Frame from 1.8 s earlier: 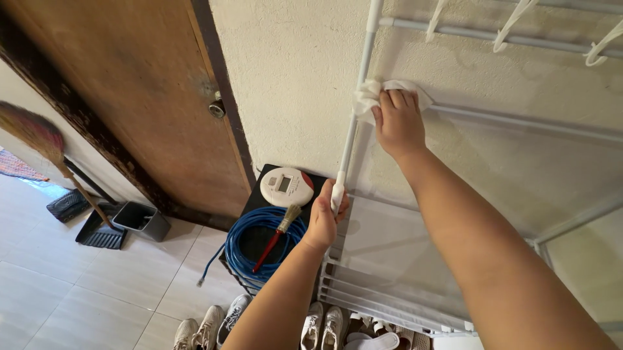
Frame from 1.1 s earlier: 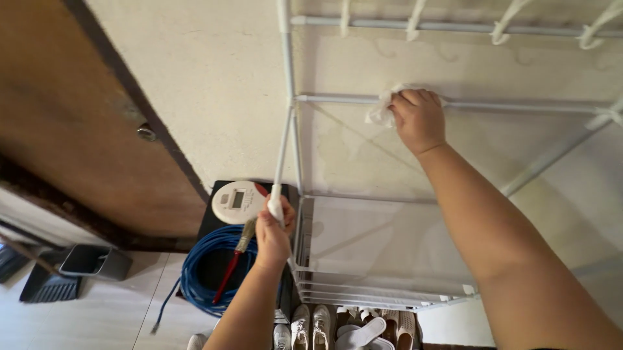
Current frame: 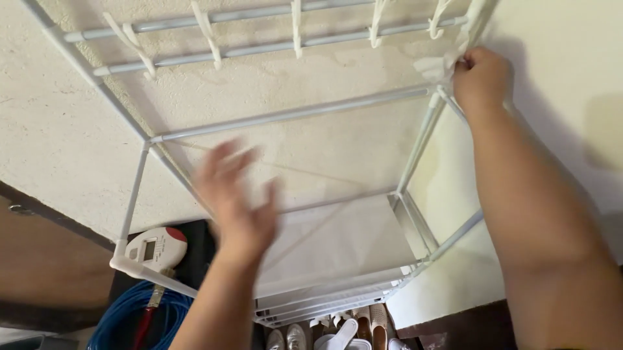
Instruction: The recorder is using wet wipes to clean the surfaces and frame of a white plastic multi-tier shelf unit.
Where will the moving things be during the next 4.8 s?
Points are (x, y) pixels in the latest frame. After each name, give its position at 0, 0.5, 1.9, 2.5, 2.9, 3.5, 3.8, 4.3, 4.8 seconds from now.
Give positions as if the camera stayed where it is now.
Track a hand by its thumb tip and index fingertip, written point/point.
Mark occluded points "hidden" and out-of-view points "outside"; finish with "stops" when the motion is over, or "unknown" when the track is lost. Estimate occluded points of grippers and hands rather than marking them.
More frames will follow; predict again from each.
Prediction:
white wet wipe: (443, 66) (424, 99) (490, 180) (472, 195) (471, 194) (473, 189) (471, 177) (455, 169) (609, 181)
left hand: (267, 180)/(237, 155) (388, 113)/(388, 88) (397, 112)/(388, 86) (445, 99)/(419, 80) (439, 114)/(422, 85) (452, 117)/(426, 82) (449, 119)/(423, 83) (455, 119)/(429, 83) (455, 116)/(428, 81)
right hand: (458, 65)/(459, 62) (437, 96)/(438, 94) (481, 193)/(493, 179) (477, 202)/(480, 188) (477, 198)/(478, 184) (465, 201)/(468, 189) (475, 178)/(480, 182) (462, 148)/(464, 161) outside

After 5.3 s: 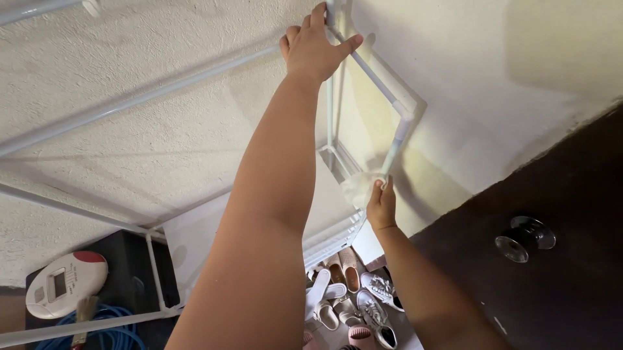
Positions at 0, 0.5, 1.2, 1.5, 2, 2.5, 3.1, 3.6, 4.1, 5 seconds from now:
white wet wipe: (361, 187) (365, 183) (400, 188) (407, 172) (353, 155) (341, 62) (334, 109) (331, 135) (354, 145) (369, 170)
left hand: (361, 45)/(323, 5) (362, 41)/(324, 12) (347, 95)/(339, 89) (359, 161)/(362, 167) (334, 144)/(353, 130) (358, 84)/(359, 84) (342, 90)/(344, 92) (345, 129)/(344, 118) (368, 162)/(364, 155) (396, 183)/(386, 186)
right hand: (380, 175)/(384, 167) (377, 171)/(384, 161) (430, 174)/(401, 163) (458, 135)/(405, 140) (385, 133)/(381, 123) (354, 21)/(365, 2) outside unknown

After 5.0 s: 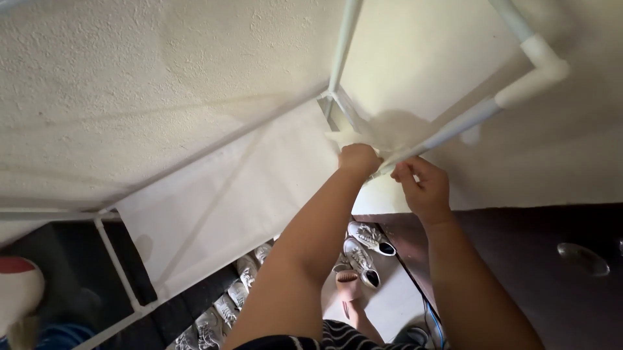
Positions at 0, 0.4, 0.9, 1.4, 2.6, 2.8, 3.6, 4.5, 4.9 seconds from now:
white wet wipe: (352, 141) (362, 145) (364, 149) (360, 149) (361, 148) (360, 147) (256, 245) outside outside
left hand: (380, 157)/(369, 159) (371, 157)/(370, 160) (370, 171)/(370, 170) (364, 174)/(359, 167) (353, 164)/(356, 165) (353, 168)/(357, 166) (239, 267)/(248, 224) outside outside
right hand: (399, 164)/(397, 170) (412, 161)/(422, 150) (404, 159)/(405, 153) (399, 159)/(400, 153) (400, 157)/(400, 153) (399, 158)/(399, 152) (289, 206)/(265, 208) outside outside

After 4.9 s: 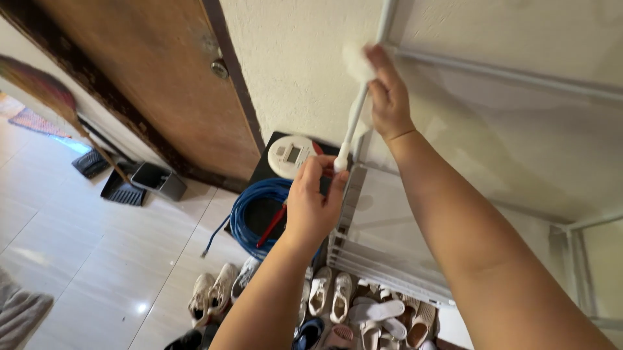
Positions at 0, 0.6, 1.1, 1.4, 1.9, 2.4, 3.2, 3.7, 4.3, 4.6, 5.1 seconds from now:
white wet wipe: (358, 64) (349, 200) (351, 217) (356, 199) (348, 215) (345, 226) (391, 189) (393, 80) (367, 152) (378, 93) (355, 152)
left hand: (343, 173)/(333, 165) (357, 183)/(348, 172) (364, 192)/(351, 179) (362, 194)/(348, 184) (362, 188)/(348, 178) (361, 188)/(346, 177) (363, 190)/(350, 178) (362, 194)/(351, 176) (361, 188)/(351, 169) (363, 192)/(352, 172) (360, 194)/(349, 173)
right hand: (369, 88)/(365, 58) (353, 210)/(344, 196) (347, 224)/(339, 216) (376, 201)/(350, 183) (342, 220)/(342, 216) (337, 232)/(339, 226) (403, 187)/(404, 181) (380, 84)/(386, 74) (361, 150)/(367, 152) (388, 87)/(386, 83) (369, 145)/(368, 141)

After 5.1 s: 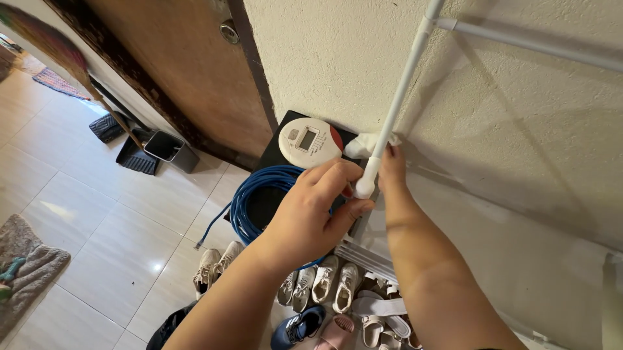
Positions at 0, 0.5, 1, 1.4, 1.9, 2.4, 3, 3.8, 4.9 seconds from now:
white wet wipe: (368, 145) (375, 141) (370, 146) (374, 153) (378, 150) hidden hidden (347, 239) (472, 273)
left hand: (371, 206)/(361, 180) (370, 206)/(358, 181) (373, 203)/(360, 179) (378, 201)/(366, 176) (376, 194)/(366, 168) (382, 193)/(370, 167) (379, 191)/(365, 167) (373, 186)/(360, 160) (364, 183)/(354, 162)
right hand: (384, 139)/(383, 134) (386, 133)/(384, 127) (380, 138)/(379, 130) (388, 150)/(382, 153) (385, 157)/(386, 151) (352, 173)/(349, 179) (343, 191)/(342, 190) (357, 257)/(346, 247) (507, 249)/(489, 243)

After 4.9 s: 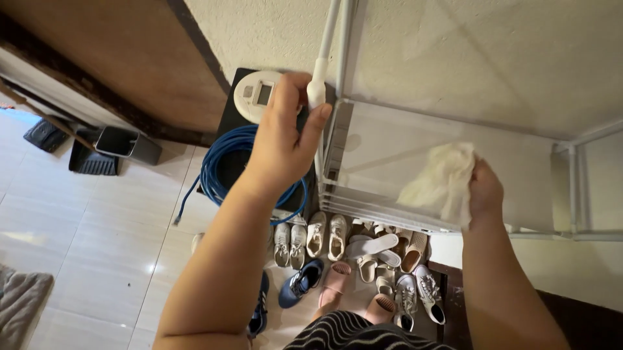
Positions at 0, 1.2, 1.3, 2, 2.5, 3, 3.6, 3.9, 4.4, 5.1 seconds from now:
white wet wipe: (443, 182) (406, 139) (356, 136) (390, 167) (503, 195) (472, 176) (541, 180) (425, 138) (488, 125) (463, 133)
left hand: (328, 105)/(314, 87) (303, 86)/(301, 81) (297, 90)/(295, 84) (281, 86)/(271, 70) (268, 87)/(271, 77) (384, 172)/(377, 148) (431, 203)/(433, 170) (430, 205)/(428, 164) (434, 203)/(428, 161) (442, 205)/(427, 160)
right hand: (469, 153)/(454, 151) (382, 154)/(392, 145) (340, 163)/(344, 157) (363, 186)/(377, 174) (462, 198)/(493, 190) (453, 200)/(459, 186) (492, 180)/(520, 170) (414, 165)/(414, 141) (457, 140)/(483, 125) (449, 155)/(463, 139)

